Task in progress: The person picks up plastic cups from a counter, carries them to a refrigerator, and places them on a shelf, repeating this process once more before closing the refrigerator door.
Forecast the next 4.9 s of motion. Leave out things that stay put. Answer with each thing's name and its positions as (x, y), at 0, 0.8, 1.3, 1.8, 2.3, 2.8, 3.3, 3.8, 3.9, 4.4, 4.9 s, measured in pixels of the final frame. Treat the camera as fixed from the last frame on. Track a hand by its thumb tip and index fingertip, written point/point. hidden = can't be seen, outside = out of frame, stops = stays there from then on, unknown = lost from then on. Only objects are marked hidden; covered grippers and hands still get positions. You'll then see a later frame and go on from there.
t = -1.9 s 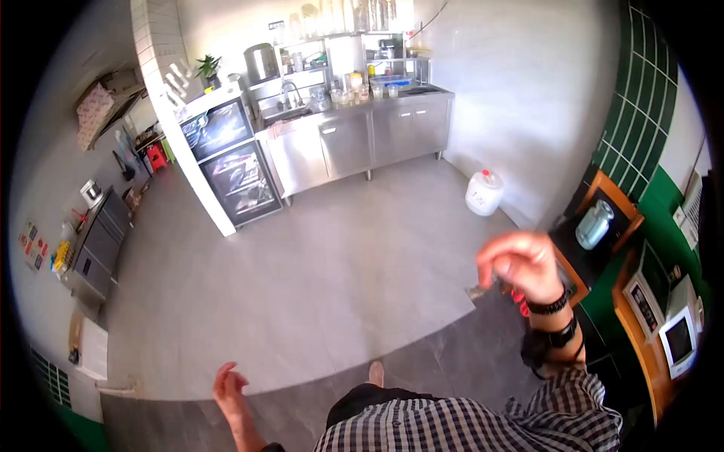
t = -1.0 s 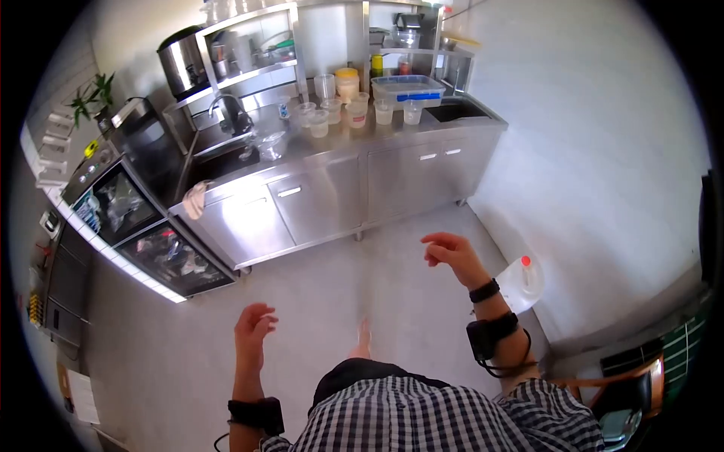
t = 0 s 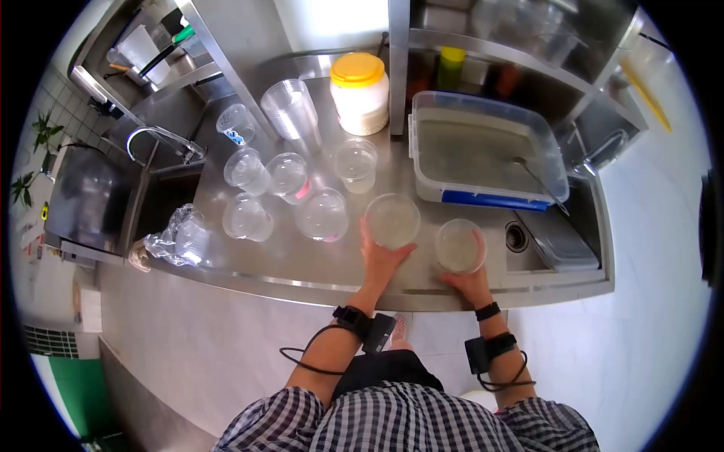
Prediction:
clear lidded plastic cup: (460, 246) (398, 343) outside outside hidden hidden hidden hidden hidden hidden hidden
clear lidded plastic cup: (391, 221) (251, 406) outside hidden hidden hidden hidden hidden hidden hidden hidden
left hand: (413, 247)/(369, 211) (297, 414)/(254, 371) outside outside unknown
right hand: (441, 278)/(474, 230) (405, 361)/(417, 310) outside/(174, 438) outside unknown

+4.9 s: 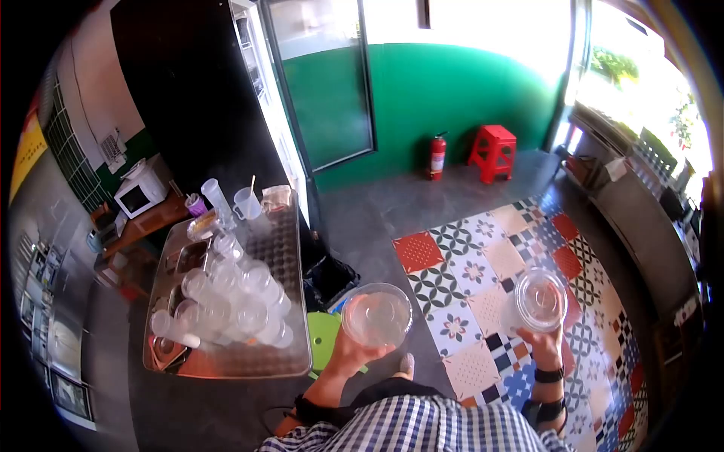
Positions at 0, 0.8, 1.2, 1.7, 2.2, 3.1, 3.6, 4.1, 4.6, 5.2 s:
clear lidded plastic cup: (536, 302) (389, 81) (308, 69) (224, 88) (198, 115) (204, 104) (204, 104) (204, 104) (204, 104) hidden
clear lidded plastic cup: (378, 318) (351, 132) (318, 106) (283, 89) (265, 84) (246, 86) (238, 87) (206, 117) (199, 124) hidden
left hand: (389, 351)/(368, 300) (371, 136)/(343, 131) (334, 107)/(311, 106) (297, 87)/(274, 91) (277, 81)/(255, 88) (257, 84)/(240, 89) (256, 81)/(237, 85) (296, 83)/(280, 82) (292, 90)/(277, 93) (344, 125)/(339, 132)
right hand: (520, 334)/(542, 292) (397, 90)/(387, 79) (312, 71)/(303, 67) (223, 89)/(219, 86) (197, 119)/(198, 112) (260, 80)/(240, 86) (246, 86)/(232, 89) (211, 118)/(201, 118) (204, 126)/(196, 122) (278, 91)/(273, 92)

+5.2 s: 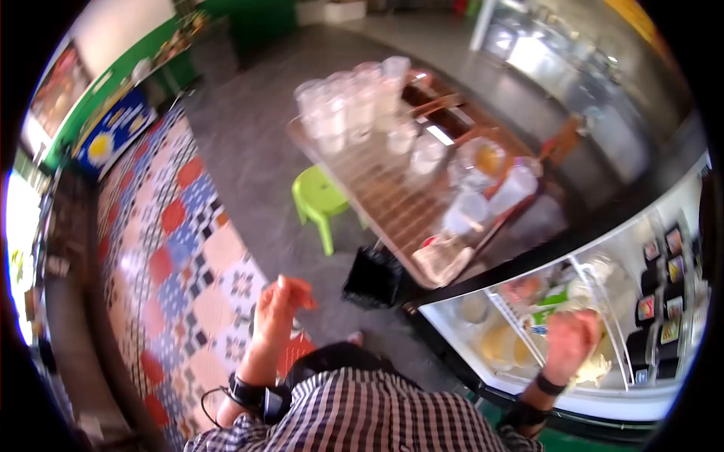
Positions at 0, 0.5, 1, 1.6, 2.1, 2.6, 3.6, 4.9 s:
left hand: (281, 280)/(307, 289) (129, 268)/(133, 262) (123, 156)/(127, 158) (230, 38)/(231, 41) outside/(318, 2) outside (504, 17)/(505, 18) (562, 55)/(559, 52)
right hand: (576, 328)/(580, 307) (221, 216)/(220, 216) (175, 120)/(173, 123) (279, 21)/(280, 22) (371, 3)/(372, 3) (449, 14)/(451, 15) (534, 40)/(534, 41) (573, 63)/(577, 66)

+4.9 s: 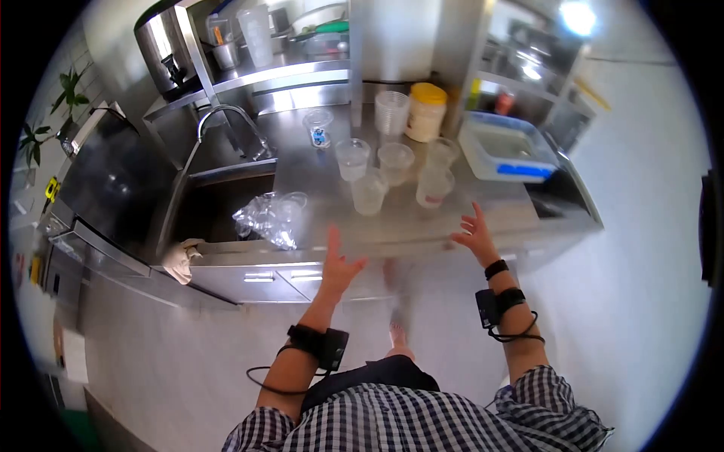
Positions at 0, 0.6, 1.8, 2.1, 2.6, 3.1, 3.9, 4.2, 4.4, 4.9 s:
clear lidded cup with pink label: (433, 188) (430, 179) outside hidden hidden hidden hidden hidden hidden hidden
left hand: (366, 259)/(333, 225) (386, 199)/(352, 185) unknown
right hand: (452, 236)/(473, 205) (426, 201)/(434, 173) outside unknown

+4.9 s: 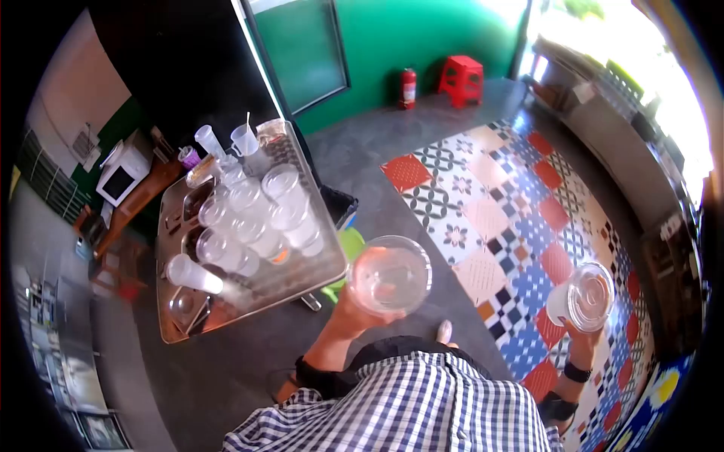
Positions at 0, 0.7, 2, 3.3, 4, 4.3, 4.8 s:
clear lidded cup with pink label: (583, 298) (460, 40) (216, 27) (184, 68) stops
clear lidded plastic cup: (390, 277) (376, 69) (269, 21) (226, 30) (202, 52) (206, 51) (197, 52)
left hand: (401, 321)/(381, 255) (393, 80)/(367, 71) (283, 21)/(261, 26) (234, 28)/(220, 34) (210, 47)/(200, 55) (228, 41)/(216, 46) (254, 29)/(243, 26)
right hand: (567, 322)/(589, 291) (466, 46)/(461, 38) (220, 24)/(208, 26) (233, 29)/(218, 34) (211, 54)/(194, 58) (214, 48)/(197, 54) (201, 53)/(195, 50)

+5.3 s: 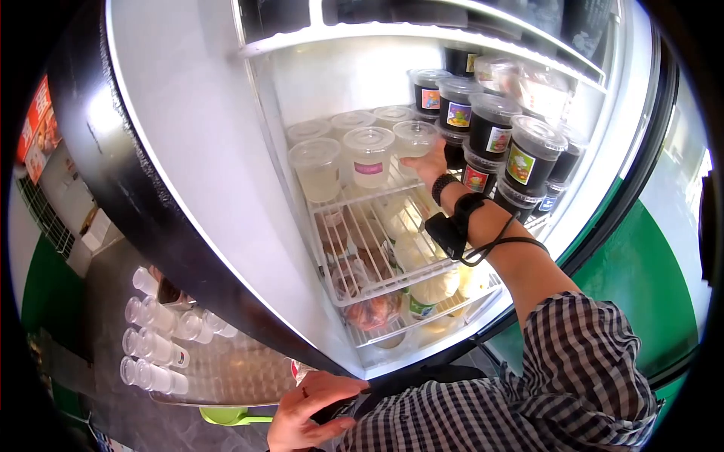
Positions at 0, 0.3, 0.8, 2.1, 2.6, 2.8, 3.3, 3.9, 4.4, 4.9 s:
left hand: (360, 410)/(355, 388) (341, 425)/(336, 395) outside unknown
right hand: (401, 159)/(431, 138) (406, 163)/(422, 149) (344, 420)/(329, 415) unknown

